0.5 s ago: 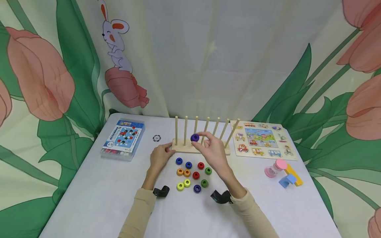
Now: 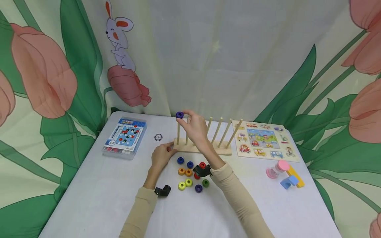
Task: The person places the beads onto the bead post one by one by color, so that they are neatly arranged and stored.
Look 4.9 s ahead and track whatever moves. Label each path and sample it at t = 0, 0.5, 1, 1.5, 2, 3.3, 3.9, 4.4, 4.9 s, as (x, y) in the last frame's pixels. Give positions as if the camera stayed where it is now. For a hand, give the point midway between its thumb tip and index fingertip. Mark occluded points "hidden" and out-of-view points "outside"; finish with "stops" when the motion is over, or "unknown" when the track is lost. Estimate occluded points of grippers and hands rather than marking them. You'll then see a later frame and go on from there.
purple bead: (179, 115) (178, 142) stops
purple bead: (199, 188) (199, 188) (199, 188) (197, 187) (189, 155) (178, 139) stops
green bead: (210, 171) (210, 171) (210, 171) (210, 171) (210, 171) (210, 171) (210, 169) (202, 151) (191, 113)
right hand: (180, 116) (189, 131) (201, 179) (199, 188) (191, 156) (191, 135) (212, 170) (203, 151) (191, 113)

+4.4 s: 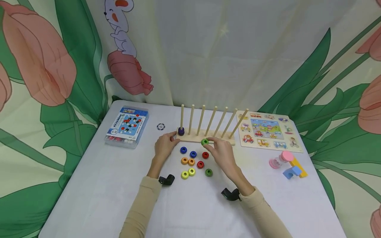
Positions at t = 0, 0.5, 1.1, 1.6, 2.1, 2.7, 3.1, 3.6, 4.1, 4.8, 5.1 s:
green bead: (205, 142) (194, 103) (189, 132) stops
green bead: (208, 173) (208, 173) (208, 173) (208, 173) (207, 161) (196, 105) (194, 102) (189, 130) stops
red bead: (205, 155) (205, 155) (205, 155) (205, 155) (205, 155) (205, 155) (205, 155) (205, 155) (206, 154) (205, 115) (205, 104)
right hand: (207, 142) (196, 104) (197, 114) (209, 164) (209, 161) (198, 105) (195, 102) (200, 120) (208, 153) (208, 116) (208, 104)

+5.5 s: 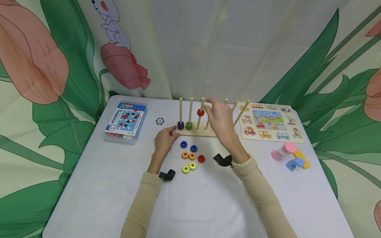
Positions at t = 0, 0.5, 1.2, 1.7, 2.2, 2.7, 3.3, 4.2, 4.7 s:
red bead: (201, 112) (198, 127) stops
red bead: (201, 159) (201, 159) (201, 158) (208, 104) (202, 102) (198, 124) stops
blue bead: (193, 148) (193, 148) (193, 148) (193, 148) (193, 148) (193, 148) (193, 147) (216, 97) (206, 126)
right hand: (206, 104) (205, 146) (203, 158) (210, 105) (206, 100) (199, 137) (197, 146) (220, 97) (216, 109)

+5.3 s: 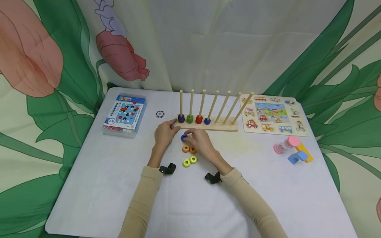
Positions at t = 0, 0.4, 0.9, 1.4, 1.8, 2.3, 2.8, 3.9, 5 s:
blue bead: (184, 138) (186, 135) (224, 94) (216, 95) (208, 118) stops
orange bead: (193, 150) (193, 150) (193, 150) (193, 150) (193, 150) (192, 150) (209, 126) hidden (216, 121)
orange bead: (186, 149) (186, 149) (186, 149) (186, 149) (186, 149) (186, 149) (186, 149) (186, 149) (209, 118)
right hand: (186, 137) (189, 133) (227, 94) (222, 89) (210, 119) (193, 150) (211, 127) (211, 114) (210, 117)

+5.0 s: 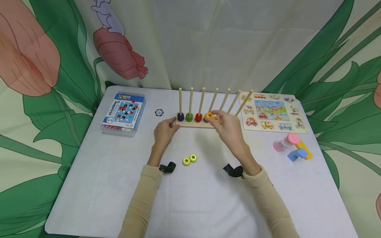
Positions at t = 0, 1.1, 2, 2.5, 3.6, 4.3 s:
orange bead: (209, 116) (217, 117) stops
yellow bead: (193, 158) (193, 158) (208, 135) (241, 89) (224, 120) hidden
yellow bead: (186, 161) (186, 161) (186, 161) (186, 161) (186, 160) (221, 113)
right hand: (210, 115) (204, 127) (210, 135) (245, 88) (187, 161) (218, 119)

